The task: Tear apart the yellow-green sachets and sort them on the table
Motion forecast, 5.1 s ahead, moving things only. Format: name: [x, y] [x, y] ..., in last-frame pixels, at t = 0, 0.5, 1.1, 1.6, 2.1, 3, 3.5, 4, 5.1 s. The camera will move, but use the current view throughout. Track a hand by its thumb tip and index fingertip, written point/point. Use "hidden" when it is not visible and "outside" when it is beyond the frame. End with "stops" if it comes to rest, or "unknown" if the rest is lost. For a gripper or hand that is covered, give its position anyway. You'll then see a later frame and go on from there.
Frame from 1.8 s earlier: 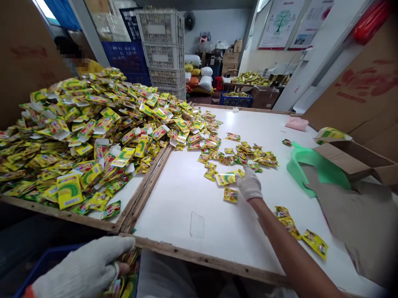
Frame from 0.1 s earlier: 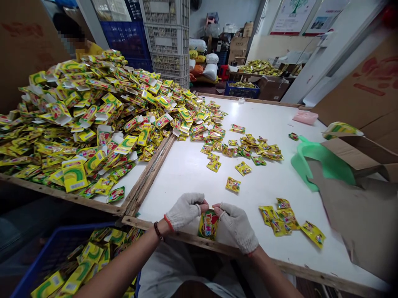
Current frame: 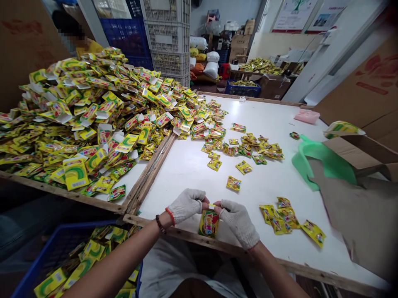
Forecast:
yellow-green carton: hidden hidden hidden hidden [226, 130] [241, 162] stops
yellow-green carton: [239, 127] [239, 127] [239, 127] [235, 122] [226, 130] [249, 153] stops
bunch of yellow-green sachets: hidden hidden hidden hidden hidden [238, 196] [233, 204] [242, 200] [240, 206]
left hand: [209, 207]/[208, 209] [207, 219]/[210, 221] [173, 175]/[176, 167] [212, 128]/[211, 128] [226, 149]/[221, 139] [228, 193]/[229, 195] [231, 200]/[225, 206] [237, 187]/[235, 192] [239, 200]/[234, 204]
right hand: [216, 206]/[212, 207] [221, 223]/[211, 215] [222, 168]/[220, 162] [237, 126]/[237, 124] [227, 144]/[226, 139] [247, 201]/[240, 190] [237, 201]/[235, 201] [240, 202]/[238, 198] [243, 207]/[240, 199]

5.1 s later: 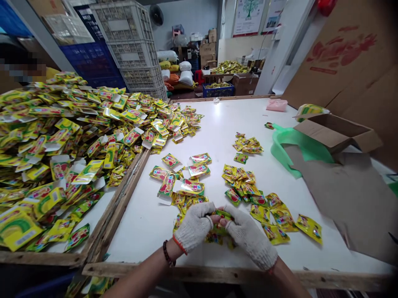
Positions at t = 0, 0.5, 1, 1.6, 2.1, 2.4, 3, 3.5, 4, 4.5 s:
yellow-green carton: [191, 188] [195, 222] [205, 226] [210, 233] [211, 237] [210, 239] [210, 239] [211, 244] [211, 252] [211, 252]
bunch of yellow-green sachets: [220, 219] [225, 217] [239, 215] [225, 231] [224, 235] [225, 237] hidden hidden hidden hidden
bunch of yellow-green sachets: hidden hidden hidden hidden hidden hidden hidden hidden [237, 194] [240, 216]
left hand: [216, 214]/[212, 219] [203, 197]/[198, 190] [200, 228]/[212, 217] [203, 242]/[209, 219] [204, 249]/[210, 223] [203, 252]/[210, 225] [204, 251]/[211, 223] [228, 234]/[219, 228] [221, 199]/[224, 196] [238, 214]/[232, 215]
right hand: [223, 219]/[220, 210] [227, 216]/[224, 212] [240, 209]/[238, 206] [225, 227]/[221, 227] [223, 228]/[220, 229] [223, 235]/[222, 226] [221, 240]/[215, 241] [238, 201]/[237, 207] [241, 197]/[237, 193] [243, 220]/[243, 219]

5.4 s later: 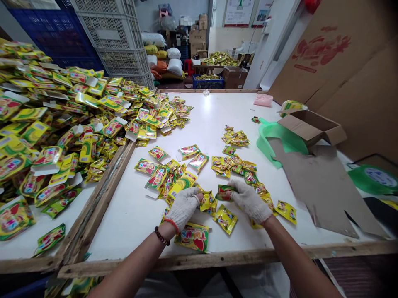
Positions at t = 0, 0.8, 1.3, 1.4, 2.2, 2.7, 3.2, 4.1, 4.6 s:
yellow-green carton: [180, 185] [180, 185] [188, 194] [191, 211] [196, 213] [200, 215] [201, 218] [187, 220] [189, 220]
bunch of yellow-green sachets: [225, 193] [211, 202] [224, 194] [224, 195] [213, 209] [210, 209] [215, 216] [230, 203] [204, 217]
left hand: [205, 195]/[203, 202] [206, 195]/[210, 192] [186, 185]/[190, 181] [184, 183]/[187, 181] [192, 223]/[195, 211] [198, 222]/[198, 209] [198, 226]/[202, 206] [191, 232]/[190, 199] [180, 200]/[185, 197]
right hand: [227, 192]/[225, 187] [208, 202]/[208, 191] [224, 191]/[224, 188] [223, 190]/[223, 188] [207, 201]/[214, 207] [208, 200]/[207, 199] [212, 213]/[207, 207] [235, 201]/[239, 201] [207, 216]/[200, 208]

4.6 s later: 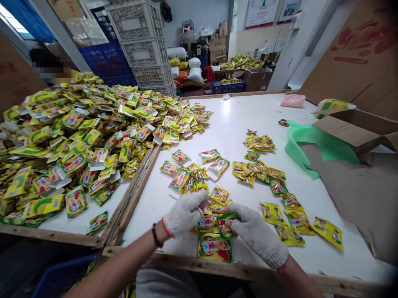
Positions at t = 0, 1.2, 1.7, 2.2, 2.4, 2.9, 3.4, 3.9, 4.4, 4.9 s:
yellow-green carton: [170, 169] hidden [169, 171] [211, 207] [216, 213] [217, 217] [217, 218] [183, 217] [147, 230] [147, 230]
bunch of yellow-green sachets: [226, 222] [251, 201] [249, 202] [237, 211] [237, 210] [233, 213] [233, 215] hidden hidden hidden
bunch of yellow-green sachets: hidden hidden hidden hidden hidden hidden hidden hidden [277, 185] [292, 200]
left hand: [202, 202]/[207, 199] [180, 170]/[184, 167] [168, 175]/[174, 164] [207, 215]/[215, 196] [209, 221]/[217, 205] [211, 225]/[216, 204] [206, 222]/[217, 202] [173, 223]/[188, 208] [270, 206]/[261, 207] [261, 207]/[259, 201]
right hand: [229, 221]/[222, 212] [250, 196]/[251, 193] [246, 198]/[247, 195] [235, 204]/[231, 202] [237, 203]/[231, 201] [234, 208]/[227, 205] [236, 210]/[232, 209] [245, 207]/[238, 208] [275, 190]/[281, 188] [295, 199]/[288, 195]

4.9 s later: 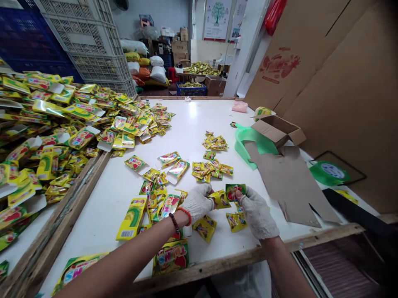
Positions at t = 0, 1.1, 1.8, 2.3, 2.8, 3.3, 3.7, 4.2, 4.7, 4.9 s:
yellow-green carton: [178, 171] [178, 171] [180, 170] [189, 182] [192, 204] [191, 207] [188, 208] [192, 212] [189, 215] [185, 213]
bunch of yellow-green sachets: [235, 192] [214, 204] [208, 197] [218, 186] [211, 210] [205, 204] [204, 202] [205, 210] hidden hidden
left hand: [214, 204]/[213, 198] [204, 200]/[198, 205] [177, 170]/[187, 166] [186, 191]/[190, 177] [183, 211]/[194, 195] [180, 215]/[191, 198] [179, 216]/[188, 198] [180, 219]/[192, 200] [176, 223]/[191, 201] [171, 222]/[184, 201]
right hand: [236, 191]/[233, 188] [215, 200]/[213, 196] [209, 192]/[208, 190] [219, 183]/[219, 181] [209, 202]/[205, 203] [207, 200]/[208, 194] [204, 202]/[207, 195] [201, 209]/[202, 205] [192, 222]/[181, 223] [187, 218]/[181, 216]

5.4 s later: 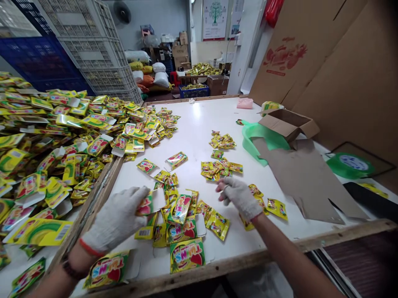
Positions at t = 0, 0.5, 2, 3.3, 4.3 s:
yellow-green carton: [146, 204] [111, 222] [111, 222] [111, 222] hidden
yellow-green carton: [177, 160] [177, 160] [181, 159] [197, 192] [159, 214]
bunch of yellow-green sachets: hidden [224, 169] [213, 175] [209, 189] hidden
right hand: [219, 185]/[215, 185] [222, 173]/[226, 167] [213, 173]/[213, 171] [207, 186]/[207, 188] [199, 182]/[196, 185]

